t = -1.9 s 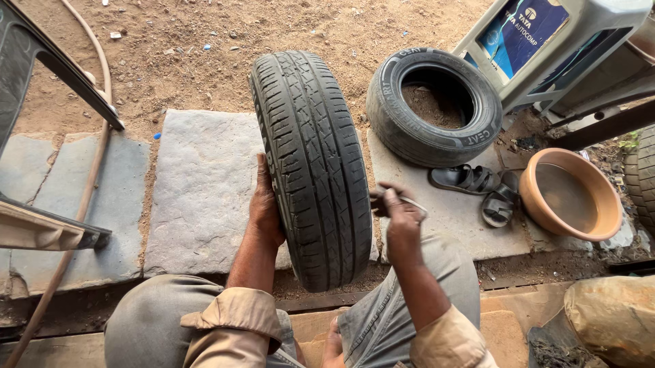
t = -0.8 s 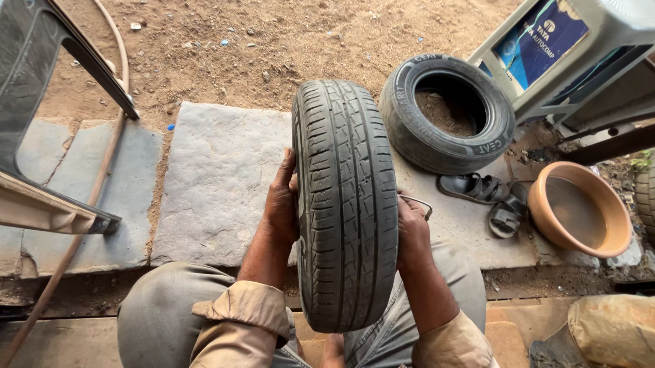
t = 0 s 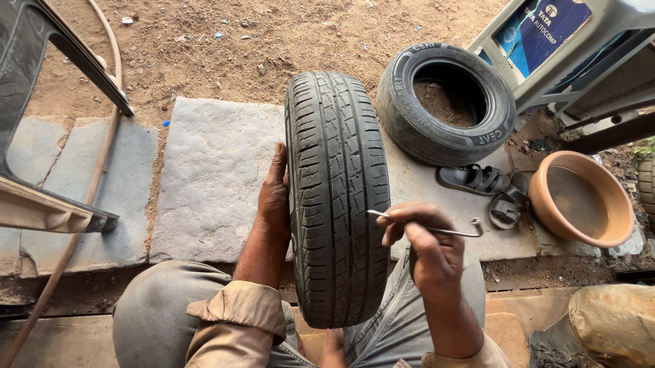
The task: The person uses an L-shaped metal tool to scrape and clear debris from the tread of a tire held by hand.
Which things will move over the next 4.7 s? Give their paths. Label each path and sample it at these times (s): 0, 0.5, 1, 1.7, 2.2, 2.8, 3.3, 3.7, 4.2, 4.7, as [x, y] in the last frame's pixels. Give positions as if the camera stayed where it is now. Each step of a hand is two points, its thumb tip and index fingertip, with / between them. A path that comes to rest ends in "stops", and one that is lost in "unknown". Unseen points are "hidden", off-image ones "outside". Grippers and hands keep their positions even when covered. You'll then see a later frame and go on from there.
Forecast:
worn black tire with zigzag tread: [338, 199] [339, 199] [341, 199] [340, 185] [336, 182] [337, 184] [337, 184] [337, 184] [336, 183] [340, 167]
L-shaped metal tool: [432, 228] [418, 226] [419, 227] [432, 216] [432, 236] [403, 231] [405, 229] [410, 226] [419, 240] [432, 210]
right hand: [414, 226]/[396, 219] [400, 226]/[384, 221] [402, 229]/[386, 221] [421, 213]/[406, 197] [417, 232]/[400, 224] [389, 216]/[384, 203] [390, 216]/[382, 205] [395, 216]/[385, 205] [405, 229]/[389, 227] [424, 201]/[416, 184]

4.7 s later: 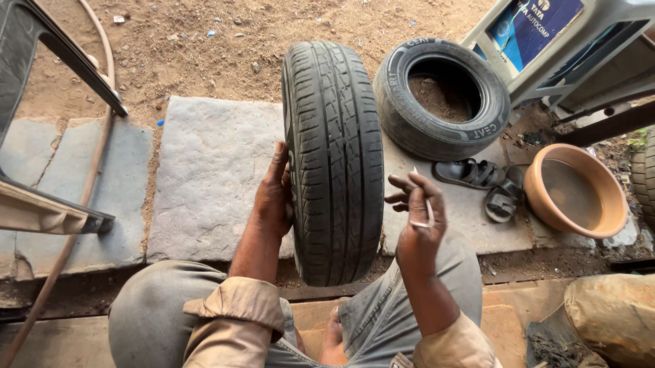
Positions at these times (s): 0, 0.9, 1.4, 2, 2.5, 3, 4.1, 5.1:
worn black tire with zigzag tread: [334, 164] [337, 204] [330, 198] [331, 197] [335, 198] [332, 195] [328, 175] [333, 190]
L-shaped metal tool: [426, 202] [405, 206] [441, 204] [397, 247] [397, 252] [391, 249] [412, 216] [401, 215]
left hand: [277, 148]/[309, 146] [273, 135]/[307, 132] [265, 138]/[296, 137] [267, 141]/[299, 140] [273, 141]/[308, 142] [269, 139]/[309, 142] [271, 142]/[305, 143] [259, 140]/[308, 148]
right hand: [418, 194]/[409, 178] [390, 189]/[373, 183] [446, 207]/[422, 179] [389, 235]/[377, 220] [388, 237]/[378, 226] [380, 231]/[375, 220] [398, 200]/[384, 193] [385, 208]/[366, 206]

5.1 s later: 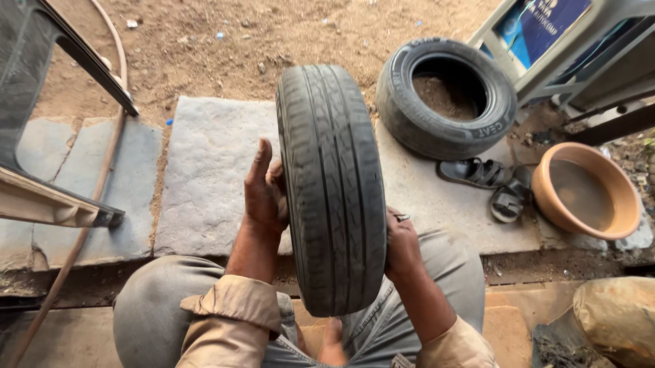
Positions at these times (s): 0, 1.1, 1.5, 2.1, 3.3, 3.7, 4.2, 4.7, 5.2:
worn black tire with zigzag tread: [332, 190] [333, 194] [331, 197] [324, 190] [326, 177] stops
L-shaped metal tool: [400, 217] [390, 203] [409, 207] [408, 247] [362, 276] [360, 270] [361, 271] [366, 267] [369, 266]
left hand: [259, 140]/[307, 148] [272, 143]/[309, 145] [271, 143]/[308, 145] [262, 137]/[300, 136] [274, 144]/[311, 146] stops
right hand: [384, 209]/[365, 207] [367, 209]/[353, 209] [396, 195]/[382, 193] [401, 238]/[390, 228] [351, 264]/[340, 248] [349, 259]/[339, 243] [352, 258]/[340, 246] [355, 256]/[343, 245] [357, 254]/[344, 247]

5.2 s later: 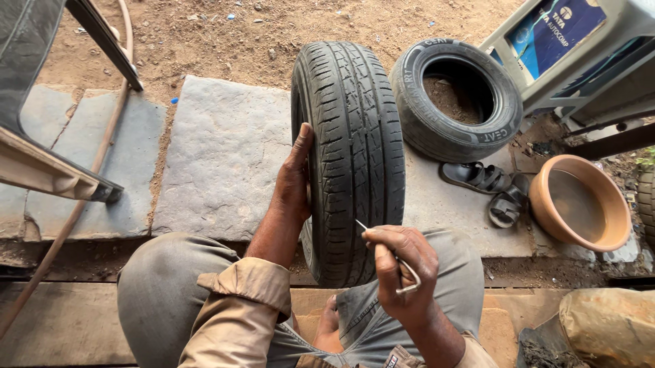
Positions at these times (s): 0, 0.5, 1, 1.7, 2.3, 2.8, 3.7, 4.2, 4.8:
worn black tire with zigzag tread: [350, 164] [350, 164] [350, 163] [350, 164] [347, 164] [346, 185] stops
L-shaped metal tool: [395, 256] [399, 229] [402, 225] [439, 221] [406, 220] [408, 218] [415, 230] [413, 220] [419, 219]
left hand: [303, 128]/[336, 133] [302, 128]/[335, 134] [302, 128]/[335, 134] [303, 129]/[335, 133] [298, 128]/[329, 131] [289, 124]/[325, 131] [296, 126]/[321, 124] stops
right hand: [383, 243]/[371, 234] [389, 224]/[374, 213] [392, 220]/[376, 209] [431, 219]/[413, 211] [388, 215]/[380, 206] [390, 217]/[377, 214] [406, 218]/[403, 202] [402, 208]/[400, 194] [410, 207]/[403, 194]

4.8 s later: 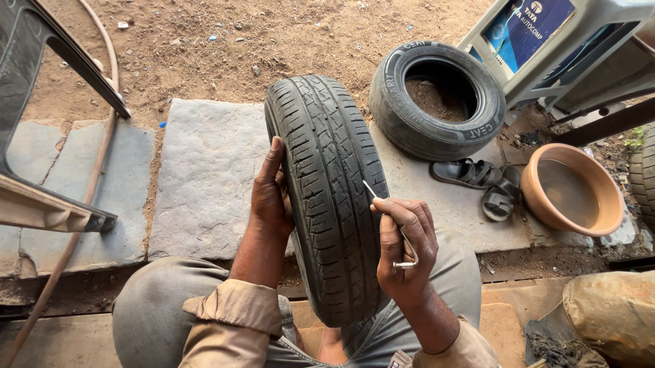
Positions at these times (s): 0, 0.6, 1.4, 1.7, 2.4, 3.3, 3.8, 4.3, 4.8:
worn black tire with zigzag tread: [330, 199] [329, 199] [326, 202] [328, 206] [327, 187] [326, 175] [327, 172] stops
L-shaped metal tool: [397, 225] [395, 216] [391, 209] [417, 239] [388, 223] [380, 226] [400, 227] [412, 225] [406, 221]
left hand: [274, 142]/[303, 138] [275, 142]/[304, 137] [270, 152]/[313, 154] [272, 153]/[312, 153] [275, 154]/[322, 161] [276, 150]/[319, 164] [278, 149]/[317, 163] [275, 147]/[309, 148] [276, 148]/[311, 153]
right hand: [388, 214]/[380, 202] [388, 207]/[381, 193] [380, 197]/[378, 183] [408, 229]/[397, 223] [375, 215]/[368, 202] [367, 214]/[360, 196] [387, 221]/[382, 222] [404, 217]/[392, 214] [395, 216]/[386, 209]

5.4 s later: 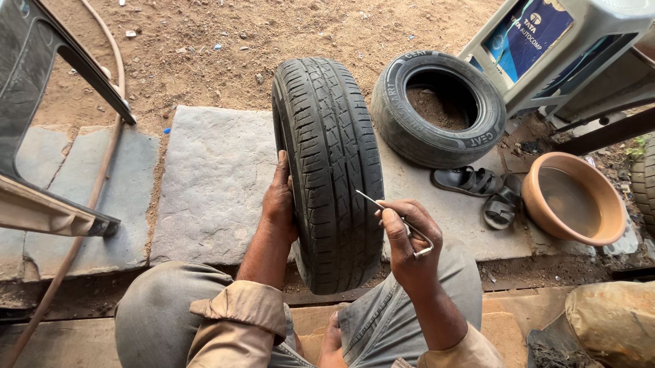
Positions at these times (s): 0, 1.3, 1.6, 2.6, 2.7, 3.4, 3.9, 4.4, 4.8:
worn black tire with zigzag tread: [329, 175] [329, 174] [332, 174] [338, 205] [337, 205] [339, 198] [338, 190] [341, 188] [339, 184]
L-shaped metal tool: [401, 219] [412, 214] [395, 226] [450, 218] [439, 237] [424, 227] [408, 218] [412, 226] [419, 232]
left hand: [281, 154]/[314, 164] [281, 153]/[317, 159] [284, 152]/[315, 159] [278, 149]/[305, 149] [279, 145]/[305, 146] [282, 149]/[321, 151] [286, 149]/[326, 157] [287, 146]/[325, 153] [284, 144]/[323, 150]
right hand: [389, 214]/[381, 205] [404, 206]/[395, 193] [378, 213]/[366, 207] [441, 210]/[426, 201] [435, 237]/[414, 230] [412, 222]/[396, 219] [395, 213]/[386, 203] [399, 221]/[389, 210] [407, 229]/[394, 223]

